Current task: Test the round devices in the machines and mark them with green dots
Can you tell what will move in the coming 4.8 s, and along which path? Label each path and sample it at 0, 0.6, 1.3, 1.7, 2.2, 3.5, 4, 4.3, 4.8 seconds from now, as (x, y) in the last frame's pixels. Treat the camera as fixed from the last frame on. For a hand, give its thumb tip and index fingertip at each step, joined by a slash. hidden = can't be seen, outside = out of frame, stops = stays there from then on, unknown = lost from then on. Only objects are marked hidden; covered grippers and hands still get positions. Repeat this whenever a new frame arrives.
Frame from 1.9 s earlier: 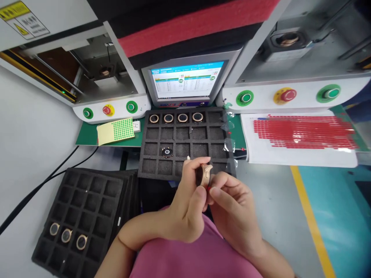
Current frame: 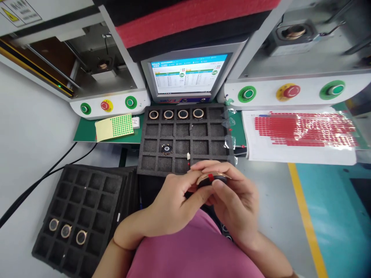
rose-gold round smartwatch: (212, 180) (212, 177) (217, 185) (218, 189) (211, 182) (188, 139) stops
left hand: (217, 184)/(225, 185) (208, 183)/(213, 181) (214, 193)/(220, 185) (211, 195)/(218, 185) (209, 190)/(217, 183) (169, 145)/(163, 143) (169, 148)/(165, 141) (167, 147)/(163, 140) (166, 146)/(165, 142)
right hand: (212, 178)/(205, 177) (212, 173)/(204, 173) (220, 187)/(210, 181) (214, 185)/(212, 188) (211, 185)/(205, 179) (292, 134)/(291, 135) (270, 120)/(272, 107) (268, 119)/(272, 107) (251, 121)/(266, 115)

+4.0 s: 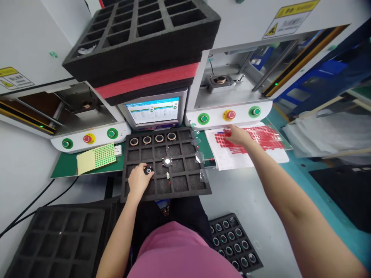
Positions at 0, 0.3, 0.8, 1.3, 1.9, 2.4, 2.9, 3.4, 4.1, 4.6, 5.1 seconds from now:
clear sheet of red stickers: (248, 138) (248, 138) (248, 138) (242, 141) (237, 131) (185, 187) (163, 194) (170, 185) (178, 182) (217, 179) hidden
left hand: (151, 172)/(147, 166) (149, 172)/(145, 165) (148, 170)/(147, 167) (153, 163)/(153, 158) (169, 157)/(171, 154) (182, 166)/(184, 165) (172, 190)/(178, 198) (169, 194)/(182, 198) (175, 197)/(188, 184) (199, 179)/(205, 167) (146, 170)/(147, 169)
right hand: (226, 138)/(225, 128) (225, 137)/(225, 128) (214, 139)/(223, 134) (220, 142)/(222, 137) (236, 128)/(237, 130) (191, 183)/(194, 183) (172, 186)/(164, 188) (180, 196)/(164, 195) (181, 201)/(171, 203) (225, 175)/(239, 153) unknown

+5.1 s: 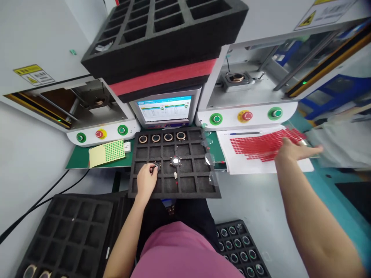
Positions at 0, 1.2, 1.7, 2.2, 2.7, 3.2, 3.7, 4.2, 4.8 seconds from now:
rose-gold round smartwatch: (154, 168) (182, 191) (177, 190) (179, 192) (179, 190) (176, 188) (176, 186) (191, 187) (191, 190)
left hand: (154, 167)/(155, 166) (175, 183)/(189, 175) (174, 185)/(185, 186) (175, 192)/(185, 189) (176, 189)/(184, 188) (173, 187)/(182, 188) (174, 181)/(183, 187) (184, 193)/(192, 196) (184, 196)/(191, 193)

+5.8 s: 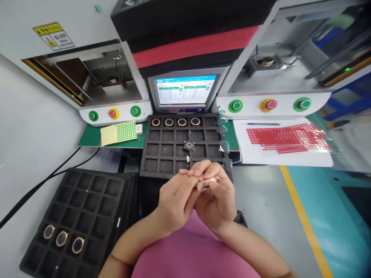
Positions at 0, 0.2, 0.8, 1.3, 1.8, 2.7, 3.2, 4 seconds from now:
rose-gold round smartwatch: (208, 184) (201, 202) (174, 169) (170, 139) (173, 144) stops
rose-gold round smartwatch: (113, 80) (113, 80) (113, 80) (113, 80) (113, 80) (110, 83) (125, 106) (148, 142)
rose-gold round smartwatch: (265, 62) (265, 62) (265, 62) (265, 62) (265, 62) hidden hidden (220, 122)
left hand: (200, 188)/(207, 182) (194, 204)/(202, 198) (170, 171)/(173, 167) (168, 138)/(172, 138) (174, 147)/(175, 140) (109, 78)/(109, 76) unknown
right hand: (208, 179)/(205, 183) (200, 199)/(198, 203) (187, 169)/(182, 163) (189, 143)/(186, 142) (188, 140)/(187, 136) (274, 75)/(271, 81) unknown

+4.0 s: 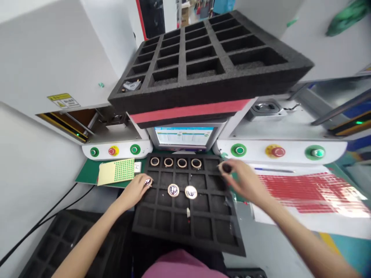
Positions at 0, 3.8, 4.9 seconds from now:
rose-gold round smartwatch: (225, 168) (205, 181) (205, 181)

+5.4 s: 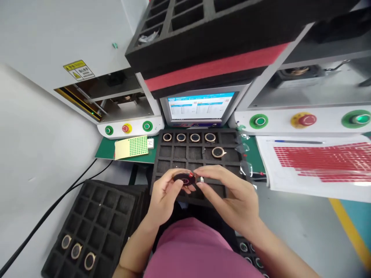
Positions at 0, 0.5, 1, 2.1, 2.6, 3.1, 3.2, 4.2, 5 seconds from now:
rose-gold round smartwatch: (184, 179) (197, 197) (200, 202) (200, 197) (201, 196) (186, 157) (194, 153) (197, 161) (206, 169)
left hand: (184, 178)/(191, 174) (193, 198)/(203, 184) (195, 199)/(206, 188) (198, 198)/(210, 185) (204, 198)/(214, 182) (197, 156)/(199, 148) (202, 152)/(203, 146) (219, 157)/(213, 159) (206, 163)/(213, 163)
right hand: (200, 181)/(196, 177) (206, 193)/(204, 192) (204, 193)/(208, 196) (213, 191)/(217, 186) (217, 190)/(212, 195) (234, 194)/(229, 196) (239, 192)/(233, 194) (249, 129)/(259, 125) (214, 163)/(223, 146)

